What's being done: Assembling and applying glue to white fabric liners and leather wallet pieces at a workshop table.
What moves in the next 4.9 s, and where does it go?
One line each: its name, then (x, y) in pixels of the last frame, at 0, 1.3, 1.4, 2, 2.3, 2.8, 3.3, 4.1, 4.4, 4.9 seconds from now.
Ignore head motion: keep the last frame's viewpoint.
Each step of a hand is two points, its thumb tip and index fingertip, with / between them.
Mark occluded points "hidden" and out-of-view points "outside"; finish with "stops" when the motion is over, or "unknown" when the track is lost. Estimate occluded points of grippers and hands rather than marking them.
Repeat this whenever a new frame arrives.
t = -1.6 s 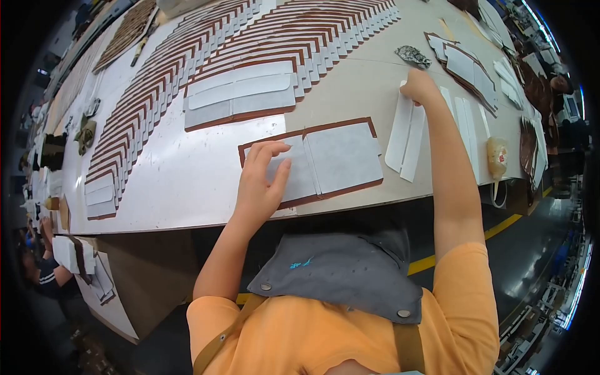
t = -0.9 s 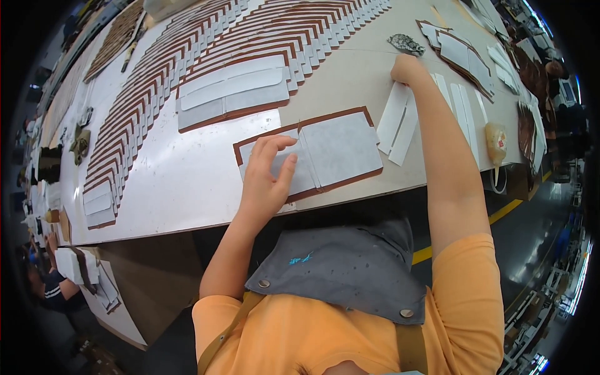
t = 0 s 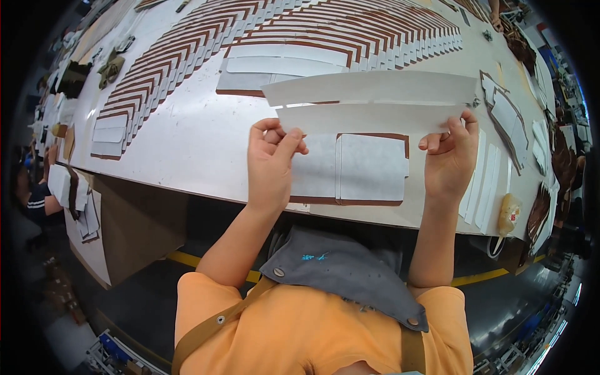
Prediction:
brown leather wallet panel with grey lining: (337, 169) (337, 169) (337, 169) (337, 169) (337, 169) (337, 169) (339, 168) (268, 81) stops
white slotted liner strip: (370, 102) (338, 158) (339, 158) (339, 157) (340, 154) (338, 156) (338, 155) (272, 69) stops
left hand: (295, 132)/(282, 122) (282, 181)/(290, 156) (282, 181)/(291, 155) (270, 180)/(284, 155) (306, 168)/(309, 143) (295, 165)/(277, 129) (274, 148)/(251, 114) (216, 59)/(206, 48) (222, 62)/(212, 51) (225, 65)/(222, 59)
right hand: (449, 123)/(458, 109) (401, 178)/(394, 163) (401, 178)/(394, 163) (398, 175)/(392, 156) (387, 153)/(383, 131) (377, 153)/(379, 129) (355, 138)/(359, 136) (335, 66)/(342, 60) (337, 68)/(345, 59) (344, 71)/(346, 67)

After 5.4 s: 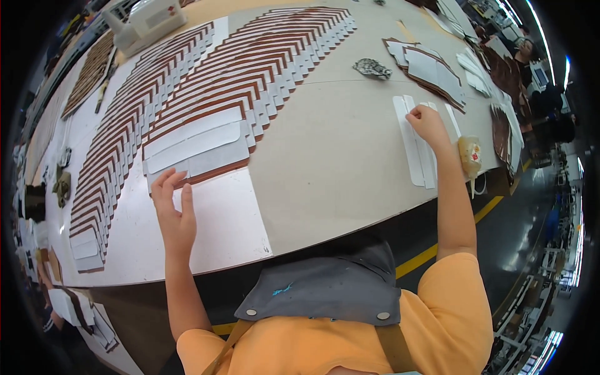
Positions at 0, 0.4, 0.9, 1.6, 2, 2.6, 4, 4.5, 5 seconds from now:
stack of lined brown leather panels: (433, 73) (433, 73) (434, 76) (430, 68) (487, 70) (325, 183) (297, 207) (291, 179) (291, 179)
stack of lined brown leather panels: hidden hidden hidden hidden (447, 79) (447, 79) (414, 127) (306, 233) (311, 226)
left hand: (185, 187)/(183, 176) (277, 186)/(278, 172) (287, 172)/(288, 160) (289, 170)/(289, 159) (292, 168)/(294, 154) (274, 227)/(250, 194) (242, 229)/(244, 213) (242, 221)/(222, 203) (270, 238)/(251, 202)
right hand: (410, 115)/(412, 116) (396, 101)/(400, 101) (401, 66)/(419, 62) (425, 72)/(429, 67) (504, 77)/(507, 72) (331, 227)/(321, 207) (425, 177)/(442, 149) (309, 241)/(290, 215) (378, 177)/(378, 153)

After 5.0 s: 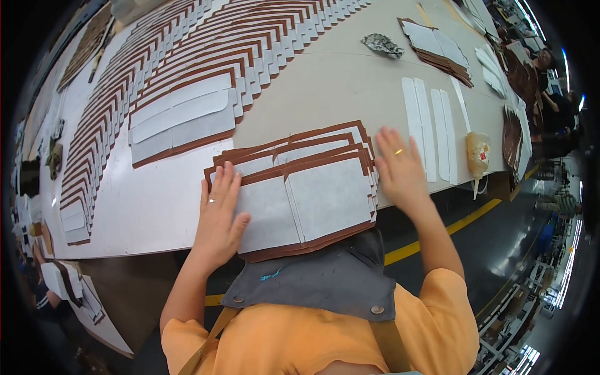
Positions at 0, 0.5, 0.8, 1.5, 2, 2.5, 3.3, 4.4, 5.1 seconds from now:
white slotted liner strip: (419, 125) (417, 137) (433, 84) (313, 172) (304, 197) (302, 201) (300, 201) (298, 194) (295, 192)
stack of lined brown leather panels: (300, 206) (294, 232) stops
left hand: (256, 215)/(239, 175) (278, 215)/(277, 191) (290, 236)/(294, 224) (244, 203)/(233, 184) (247, 226)/(239, 204) (247, 228)/(245, 207) (245, 227)/(245, 206) (271, 221)/(271, 201) (362, 218)/(351, 171)
right hand: (379, 161)/(382, 135) (407, 83)/(407, 80) (441, 68)/(443, 60) (400, 174)/(391, 170) (371, 200)/(369, 181) (369, 201)/(361, 182) (368, 199)/(359, 177) (324, 200)/(313, 184) (377, 180)/(375, 167)

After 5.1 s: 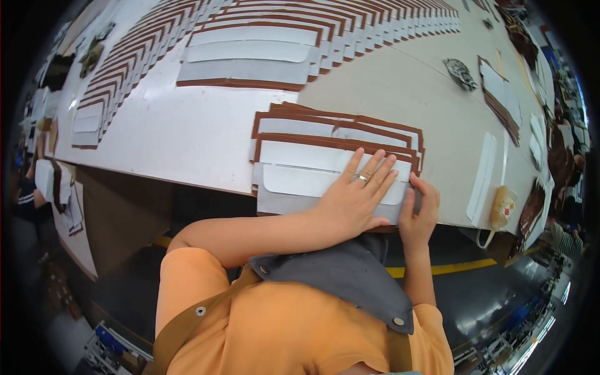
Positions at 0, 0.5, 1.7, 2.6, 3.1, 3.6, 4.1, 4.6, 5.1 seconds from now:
white slotted liner strip: (328, 172) (332, 175) (331, 172) (289, 128) (236, 51) (244, 52) (237, 54) stops
white slotted liner strip: (482, 178) (482, 178) (482, 178) (482, 178) (482, 178) (482, 178) (483, 149) (510, 140) (392, 156)
brown leather wallet panel with grey lining: (326, 183) (326, 183) (330, 183) (285, 140) (235, 65) (241, 64) (235, 66) stops
left hand: (384, 220)/(392, 172) (326, 210)/(308, 151) (310, 202)/(309, 155) (214, 107)/(201, 82) (183, 50)/(171, 35) (189, 50)/(177, 35) (196, 80)/(194, 60) (302, 169)/(311, 137) (281, 165)/(299, 147)
right hand: (411, 190)/(413, 178) (414, 194)/(411, 178) (361, 154)/(364, 149) (372, 133)/(373, 133) (305, 44)/(310, 51) (308, 46)/(314, 47) (481, 140)/(482, 139) (519, 135)/(524, 129) (466, 175)/(475, 162)

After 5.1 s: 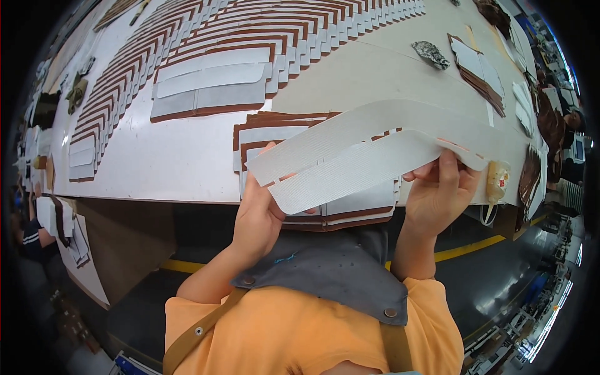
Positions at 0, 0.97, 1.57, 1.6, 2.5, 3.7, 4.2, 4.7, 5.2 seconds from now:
white slotted liner strip: (366, 145) (329, 177) (327, 176) (327, 176) (324, 172) (321, 168) (320, 167) (322, 168) (326, 171)
brown leather wallet panel with grey lining: (325, 197) (325, 197) (325, 197) (325, 197) (325, 197) (322, 181) (320, 180) (323, 181) (328, 180)
left hand: (266, 171)/(282, 152) (265, 193)/(265, 178) (262, 187)/(266, 172) (263, 187)/(267, 172) (255, 180)/(261, 170) (304, 197)/(301, 170) (297, 190)/(295, 169) (252, 175)/(250, 169) (261, 173)/(248, 126)
right hand: (448, 153)/(456, 138) (392, 193)/(402, 169) (387, 195)/(385, 173) (387, 195)/(385, 173) (383, 187)/(382, 161) (340, 146)/(343, 134) (339, 144)/(344, 142) (394, 157)/(393, 146) (423, 154)/(432, 152)

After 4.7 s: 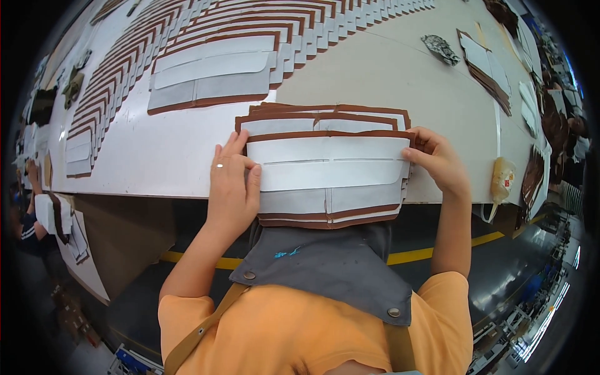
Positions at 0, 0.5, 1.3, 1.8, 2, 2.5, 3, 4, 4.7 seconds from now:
white slotted liner strip: (328, 162) (331, 166) (299, 167) (298, 166) (309, 162) (300, 164) (199, 77) (201, 66) (201, 66)
brown leather wallet panel with grey lining: (328, 175) (330, 176) (299, 178) (297, 177) (307, 173) (299, 179) (197, 89) (200, 80) (200, 80)
left hand: (255, 169)/(252, 163) (264, 167)/(251, 118) (328, 214)/(346, 176) (328, 218)/(340, 171) (311, 199)/(319, 153) (258, 165)/(229, 116) (146, 87)/(134, 70) (145, 86)/(149, 78) (293, 86)/(300, 68)
right hand: (402, 152)/(400, 141) (431, 151)/(440, 149) (370, 188)/(376, 164) (369, 188)/(367, 163) (374, 177)/(374, 152) (381, 157)/(383, 145) (281, 54)/(282, 46) (294, 42)/(294, 34) (453, 57)/(459, 56)

